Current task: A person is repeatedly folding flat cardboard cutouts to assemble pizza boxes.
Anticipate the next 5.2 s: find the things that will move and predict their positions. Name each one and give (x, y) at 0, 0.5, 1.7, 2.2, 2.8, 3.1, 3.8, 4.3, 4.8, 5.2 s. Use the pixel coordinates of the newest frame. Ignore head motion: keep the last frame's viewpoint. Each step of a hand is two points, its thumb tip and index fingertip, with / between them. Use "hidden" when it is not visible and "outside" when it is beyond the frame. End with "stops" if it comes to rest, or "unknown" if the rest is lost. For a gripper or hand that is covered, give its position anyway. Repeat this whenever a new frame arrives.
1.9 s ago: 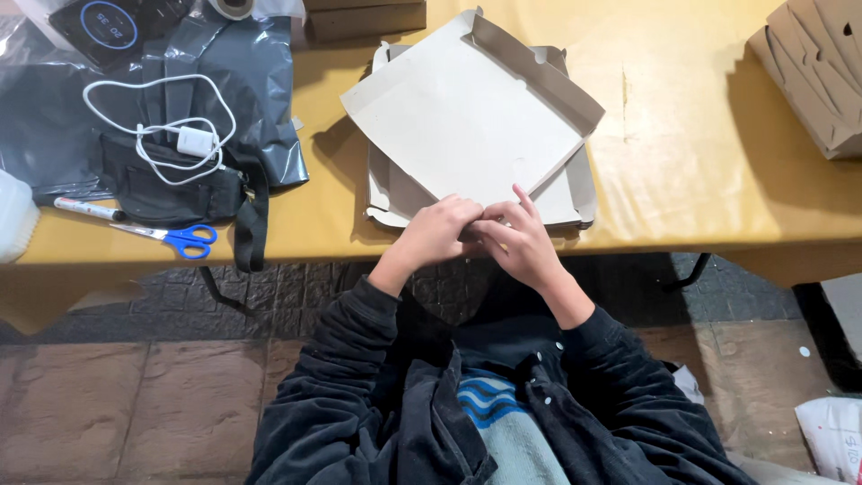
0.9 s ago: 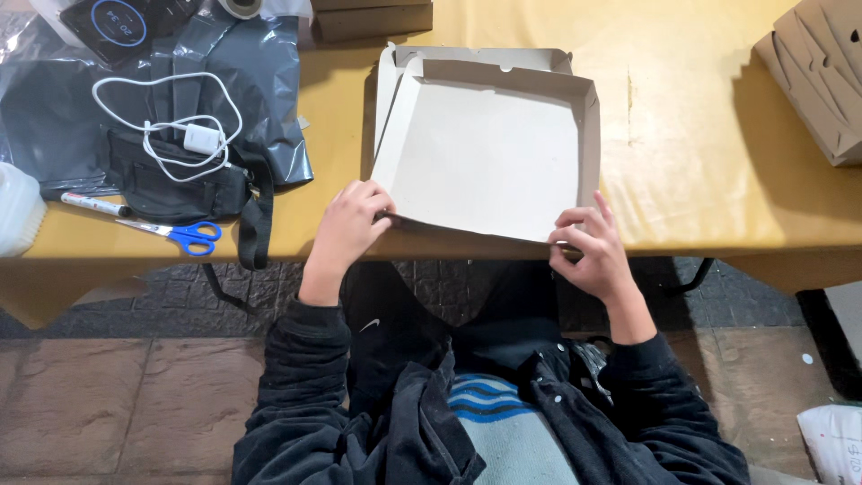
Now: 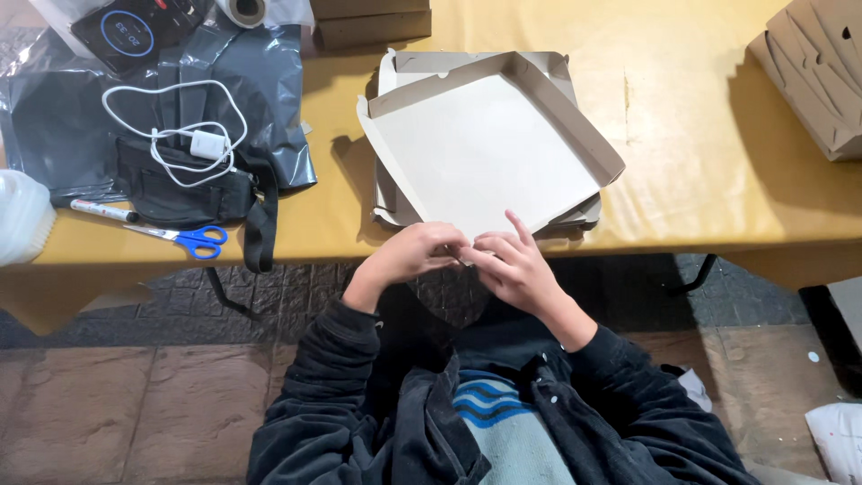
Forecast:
cardboard pizza box tray: (488, 148) (487, 150) (483, 154) (491, 151) (507, 145) (507, 144) (511, 141) (519, 138) (583, 133) (660, 122)
left hand: (460, 267)/(466, 255) (448, 258)/(455, 230) (382, 214)/(388, 214) (439, 250)/(435, 245) (482, 266)/(489, 235) (478, 262)/(483, 211) (486, 279)/(483, 231) (492, 266)/(481, 243) (543, 248)/(532, 230) (608, 225)/(601, 200)
right hand: (478, 262)/(462, 248) (472, 268)/(461, 265) (544, 251)/(540, 247) (572, 223)/(564, 208) (490, 261)/(478, 254) (484, 265)/(481, 262) (484, 256)/(475, 249) (495, 256)/(493, 247) (578, 230)/(576, 226) (642, 213)/(640, 210)

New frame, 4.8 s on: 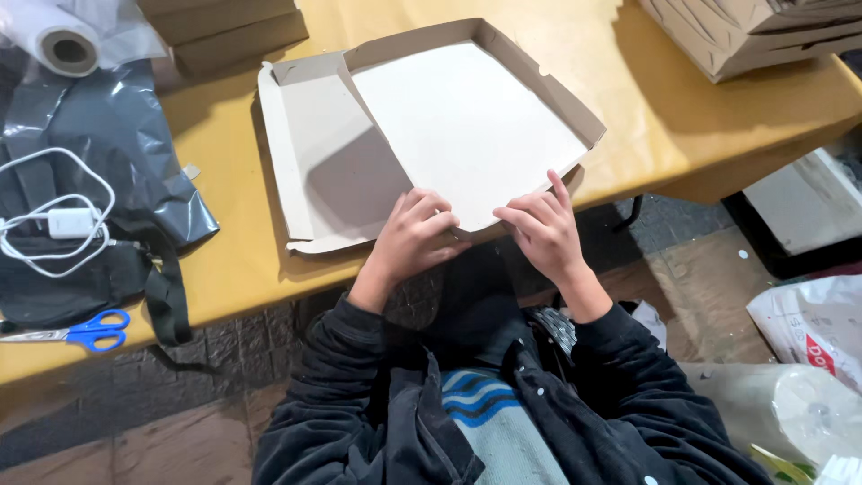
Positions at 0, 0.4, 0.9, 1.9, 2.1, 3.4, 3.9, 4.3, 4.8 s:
cardboard pizza box tray: (471, 124) (545, 94) (605, 68) stops
speckled cardboard pizza box tray: (343, 155) (343, 155) (343, 155) (379, 145) (379, 143) (386, 133) (388, 129) (385, 130) (388, 115)
left hand: (470, 242)/(454, 227) (527, 202)/(514, 180) (526, 210)/(540, 172) (464, 212)/(467, 199) (463, 200)/(460, 200) (374, 232)/(372, 223) (329, 235)/(331, 231) stops
right hand: (500, 214)/(497, 211) (557, 180)/(554, 178) (592, 146)/(588, 144) (526, 190)/(521, 180) (521, 185)/(515, 174) (499, 176)/(499, 174) (513, 165)/(511, 167) (498, 174)/(497, 173) (502, 169)/(501, 167)

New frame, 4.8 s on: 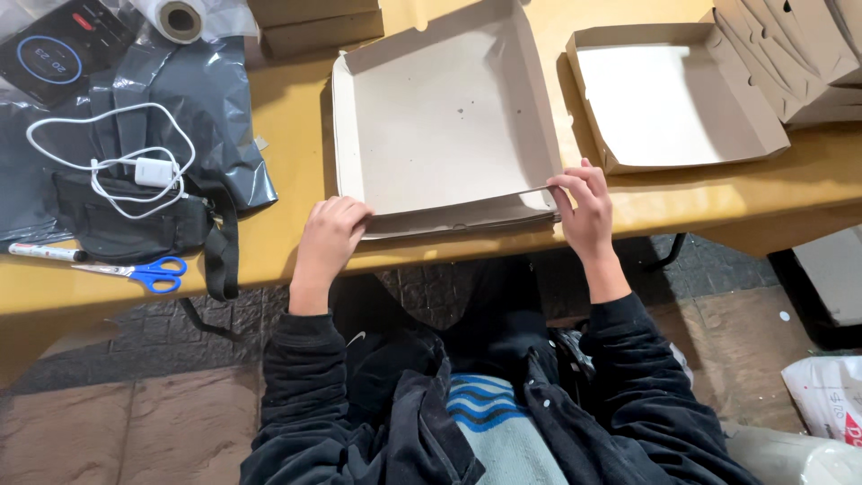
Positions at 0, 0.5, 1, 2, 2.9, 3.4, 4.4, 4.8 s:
speckled cardboard pizza box tray: (442, 119) (442, 132) (442, 145) (446, 129) (447, 130) (447, 128) (458, 146) (451, 149)
left hand: (368, 223)/(370, 220) (365, 208)/(365, 210) (430, 259)/(423, 256) (473, 252)/(459, 227) (474, 254)/(457, 232) (474, 254)/(460, 232) (370, 227)/(370, 223) (409, 256)/(405, 252)
right hand: (549, 182)/(549, 181) (556, 178)/(556, 176) (563, 183)/(569, 159) (485, 255)/(473, 252) (490, 256)/(480, 254) (480, 244)/(468, 240) (536, 236)/(540, 229) (543, 211)/(538, 196)

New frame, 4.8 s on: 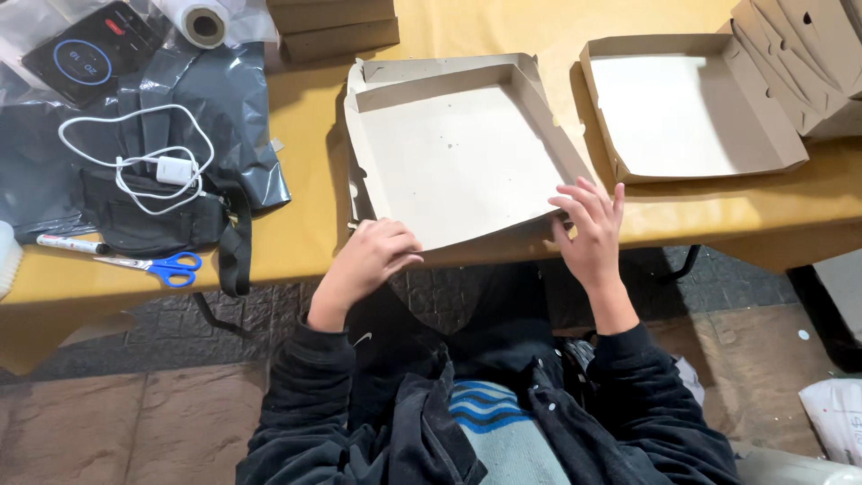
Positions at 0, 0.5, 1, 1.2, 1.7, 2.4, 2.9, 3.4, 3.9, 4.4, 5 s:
speckled cardboard pizza box tray: (465, 155) (460, 148) (459, 146) (461, 143) (463, 142) (463, 157) (466, 164) (476, 153) (478, 148) (479, 138) (561, 97)
left hand: (420, 259)/(415, 255) (452, 265)/(455, 261) (456, 264)/(451, 245) (459, 270)/(458, 247) (453, 265)/(452, 238) (391, 234)/(389, 226) (418, 275)/(420, 269) (456, 273)/(462, 252) (461, 275)/(471, 230) (457, 257)/(452, 249) (514, 224)/(507, 222)
right hand: (554, 219)/(550, 204) (494, 236)/(478, 229) (471, 266)/(460, 263) (465, 260)/(456, 259) (461, 259)/(457, 245) (533, 247)/(527, 242) (570, 215)/(564, 201) (478, 259)/(465, 248) (461, 266)/(452, 261) (480, 246)/(473, 238) (583, 210)/(590, 196)

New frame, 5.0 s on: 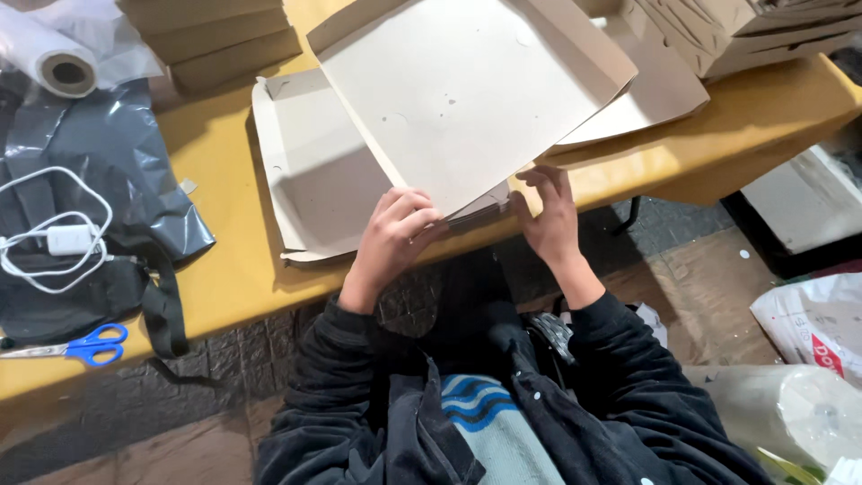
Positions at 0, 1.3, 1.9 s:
speckled cardboard pizza box tray: (465, 88) (584, 72) (579, 81)
left hand: (448, 223)/(441, 222) (566, 164)/(552, 157) (551, 191)/(543, 179)
right hand: (515, 193)/(518, 178) (555, 190)/(554, 172) (566, 182)/(571, 163)

